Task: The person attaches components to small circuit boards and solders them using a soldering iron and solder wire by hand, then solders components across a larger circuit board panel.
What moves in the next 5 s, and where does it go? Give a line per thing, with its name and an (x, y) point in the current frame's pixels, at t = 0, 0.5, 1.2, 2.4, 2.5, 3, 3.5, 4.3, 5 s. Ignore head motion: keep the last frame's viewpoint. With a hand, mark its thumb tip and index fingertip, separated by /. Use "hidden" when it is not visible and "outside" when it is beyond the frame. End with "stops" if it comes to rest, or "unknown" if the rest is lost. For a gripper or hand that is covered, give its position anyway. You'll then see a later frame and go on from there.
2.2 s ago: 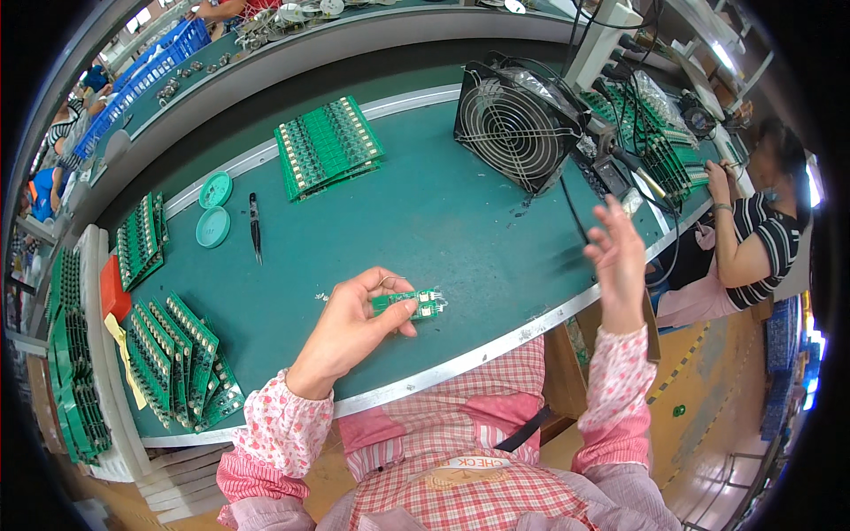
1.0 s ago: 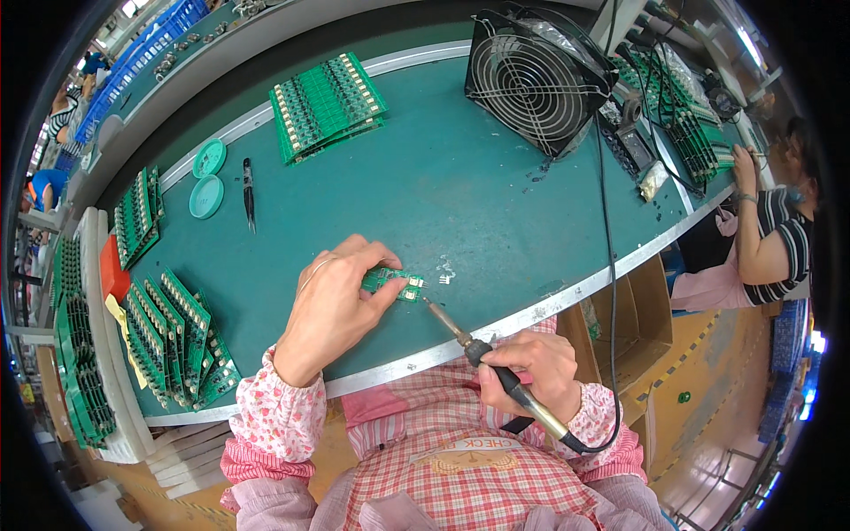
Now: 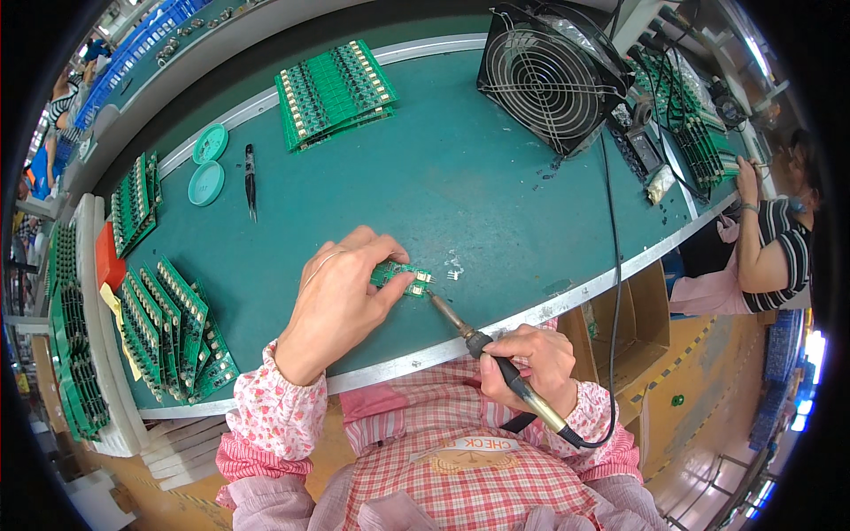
small green circuit board: (401, 277) (400, 278) (381, 253) (379, 227) (379, 223) (391, 239) (398, 251) (393, 256) (405, 261)
soldering iron: (501, 365) (499, 364) (711, 194) (659, 129) stops
thin solder wire: (320, 263) (319, 264) hidden hidden hidden (298, 250) (306, 253) (310, 255) (316, 258)
left hand: (402, 281)/(396, 265) (403, 283)/(395, 264) (389, 252)/(383, 245) (380, 216)/(384, 218) (374, 212)/(382, 214) (394, 226)/(396, 228) (404, 240)/(405, 240) (404, 247)/(400, 245) (418, 253)/(415, 252)
right hand: (481, 359)/(495, 347) (482, 359)/(496, 347) (711, 172)/(699, 172) (638, 154)/(627, 145) (567, 212)/(569, 191) (482, 283)/(489, 274) (485, 266)/(481, 260) (464, 262)/(451, 245) (452, 272)/(460, 231)

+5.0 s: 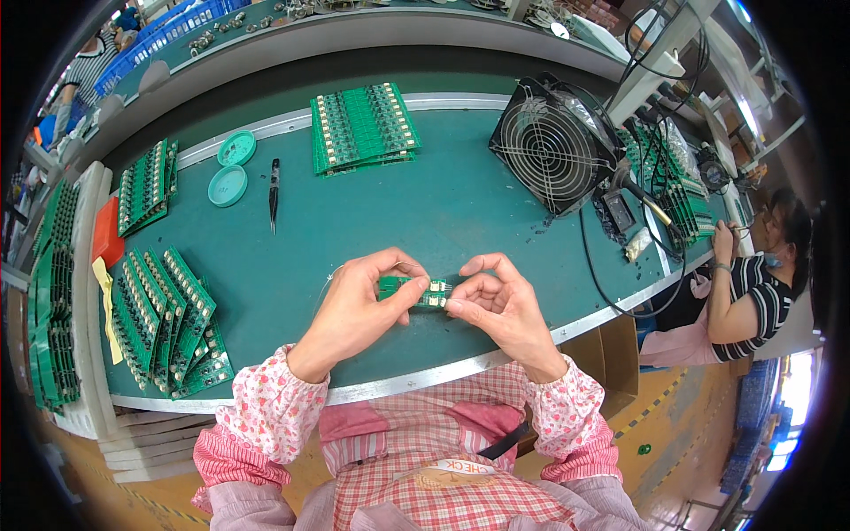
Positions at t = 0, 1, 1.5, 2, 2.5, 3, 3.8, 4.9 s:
small green circuit board: (412, 291) (417, 298) (420, 309) (423, 313) (423, 315) (423, 317) (428, 323) (443, 343)
thin solder wire: (331, 276) (343, 277) (352, 282) (357, 286) (355, 287) (355, 287) (359, 291) (359, 324)
left hand: (425, 285)/(420, 284) (434, 297)/(430, 290) (442, 327)/(438, 299) (441, 332)/(433, 308) (443, 336)/(432, 312) (444, 338)/(431, 316) (445, 342)/(437, 318) (443, 355)/(446, 335)
right hand: (452, 305)/(462, 270) (456, 313)/(449, 285) (459, 322)/(453, 292) (460, 328)/(457, 299) (462, 330)/(463, 317) (461, 335)/(466, 322) (464, 339)/(465, 319) (476, 357)/(482, 347)

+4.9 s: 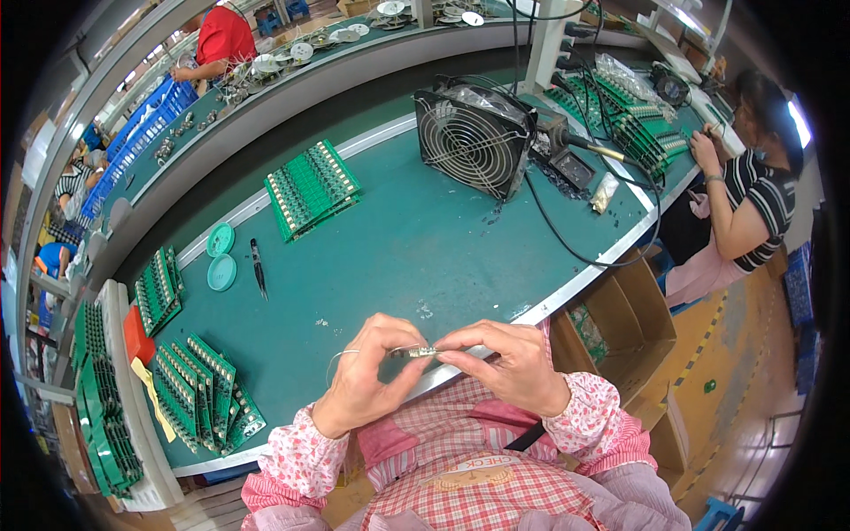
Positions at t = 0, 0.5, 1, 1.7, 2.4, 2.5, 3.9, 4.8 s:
small green circuit board: (414, 352) (439, 388) (448, 389) (428, 365) (428, 338) (428, 337) (425, 336) (419, 322)
soldering iron: (586, 145) (586, 145) (586, 145) (586, 145) (586, 145) (586, 145) (537, 323) (556, 331)
thin solder wire: (340, 353) (353, 407) (364, 406) (359, 364) (348, 372) (347, 373) (369, 389) (362, 371)
left hand: (424, 362)/(413, 344) (430, 394)/(434, 382) (438, 386)/(442, 384) (442, 371)/(434, 357) (410, 358)/(425, 341) (408, 360)/(419, 342) (437, 364)/(420, 364) (425, 348)/(416, 354)
right hand: (447, 356)/(449, 346) (459, 386)/(459, 370) (468, 386)/(468, 371) (461, 370)/(470, 360) (596, 143)/(582, 144) (596, 141)/(582, 142) (511, 342)/(513, 316) (536, 333)/(535, 319)

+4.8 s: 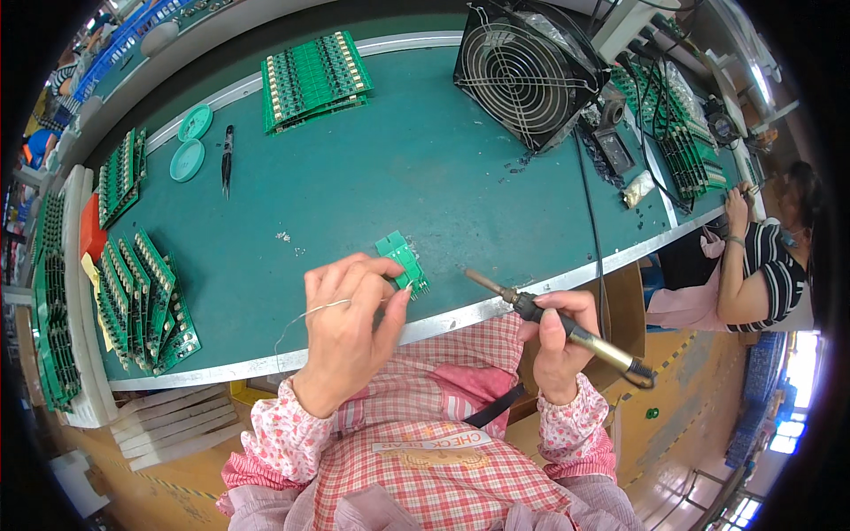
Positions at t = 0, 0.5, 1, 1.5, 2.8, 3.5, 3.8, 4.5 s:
small green circuit board: (401, 263) (400, 261) (400, 262) (398, 261) (417, 277) stops
soldering iron: (558, 323) (535, 297) (532, 293) (536, 290) (514, 318) (495, 318) (488, 324) (493, 319)
left hand: (400, 296)/(387, 302) (407, 303)/(397, 309) (407, 307)/(399, 308) (404, 306)/(394, 309) (371, 302)/(365, 306) (376, 302)/(369, 305) stops
right hand: (534, 316)/(536, 300) (527, 291)/(528, 286) (525, 288)/(525, 284) (531, 283)/(531, 281) (502, 307)/(514, 296) (484, 308)/(502, 300) (479, 315)/(499, 307) (491, 304)/(510, 300)

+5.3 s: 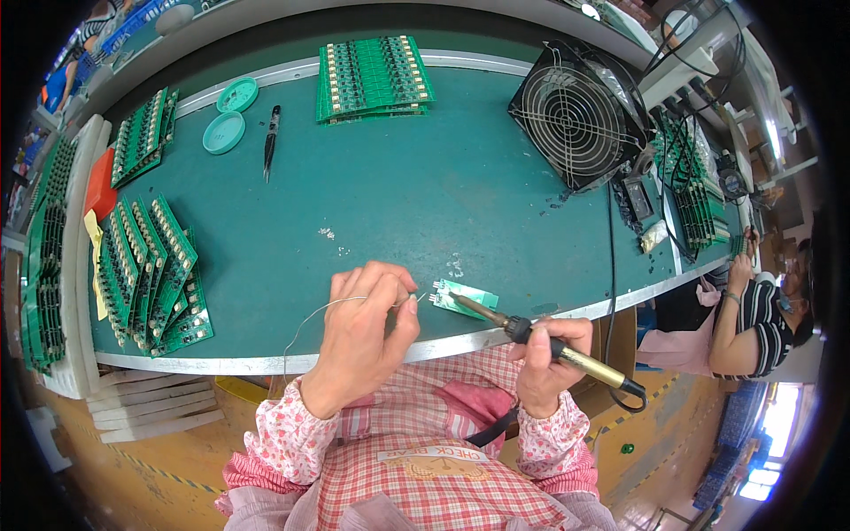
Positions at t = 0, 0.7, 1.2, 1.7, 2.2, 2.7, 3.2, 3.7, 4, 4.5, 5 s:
small green circuit board: (466, 300) (466, 300) (466, 300) (466, 300) (466, 300) (507, 270) (649, 295) (658, 333) (594, 308) (560, 304) (550, 306)
soldering iron: (547, 344) (548, 335) (558, 320) (687, 230) (663, 189) stops
thin solder wire: (335, 301) (314, 296) (310, 252) (330, 308) (347, 316) (348, 319) (350, 319) (419, 311) (464, 305) (417, 301) (419, 326)
left hand: (407, 306)/(401, 308) (382, 301)/(371, 302) (384, 256)/(382, 251) (407, 306)/(396, 299) (436, 321)/(418, 296) (428, 316)/(411, 295) (416, 321)/(409, 309) (481, 321)/(485, 308) (552, 308)/(551, 284) (530, 317)/(539, 277) (516, 314)/(537, 282)
right hand: (528, 331)/(543, 327) (513, 328)/(531, 308) (515, 319)/(548, 286) (694, 226)/(680, 211) (626, 208)/(618, 195) (511, 284)/(527, 251) (639, 299)/(597, 298) (642, 341)/(611, 343) (564, 331)/(547, 324) (560, 324)/(565, 308) (541, 313)/(540, 304)

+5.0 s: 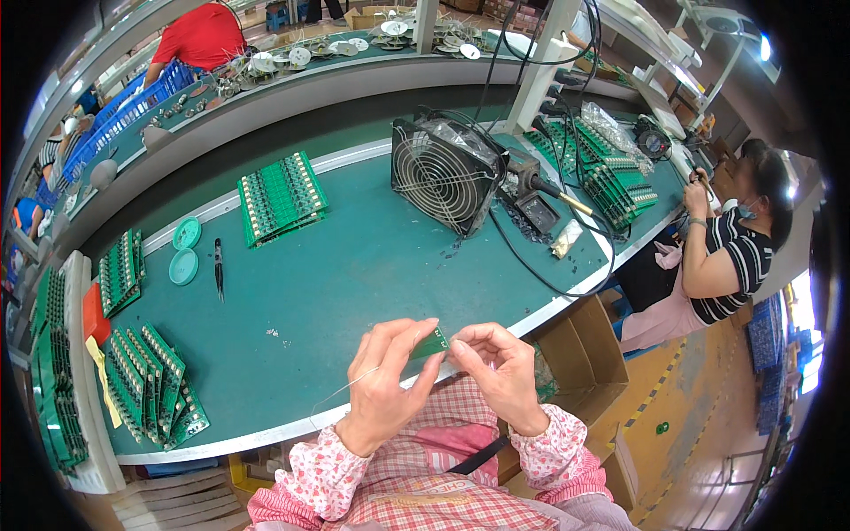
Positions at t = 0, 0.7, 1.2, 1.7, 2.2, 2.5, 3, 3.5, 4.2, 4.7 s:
small green circuit board: (429, 342) (428, 344) (427, 345) (428, 344) (424, 343) (392, 339) (417, 342) (656, 250) (658, 254) (623, 313)
thin solder wire: (348, 385) (354, 403) (352, 404) (353, 402) (350, 402) (324, 364) (335, 390) (344, 388) (398, 350) (515, 289)
left hand: (431, 357)/(429, 327) (413, 350)/(424, 333) (412, 355)/(420, 336) (412, 354)/(420, 335) (410, 351)/(417, 333) (407, 345)/(392, 314) (394, 337)/(421, 315) (402, 372)/(400, 374) (458, 341)/(452, 343) (589, 305)/(585, 301)
right hand: (452, 349)/(453, 342) (439, 344)/(433, 340) (438, 349)/(430, 343) unknown

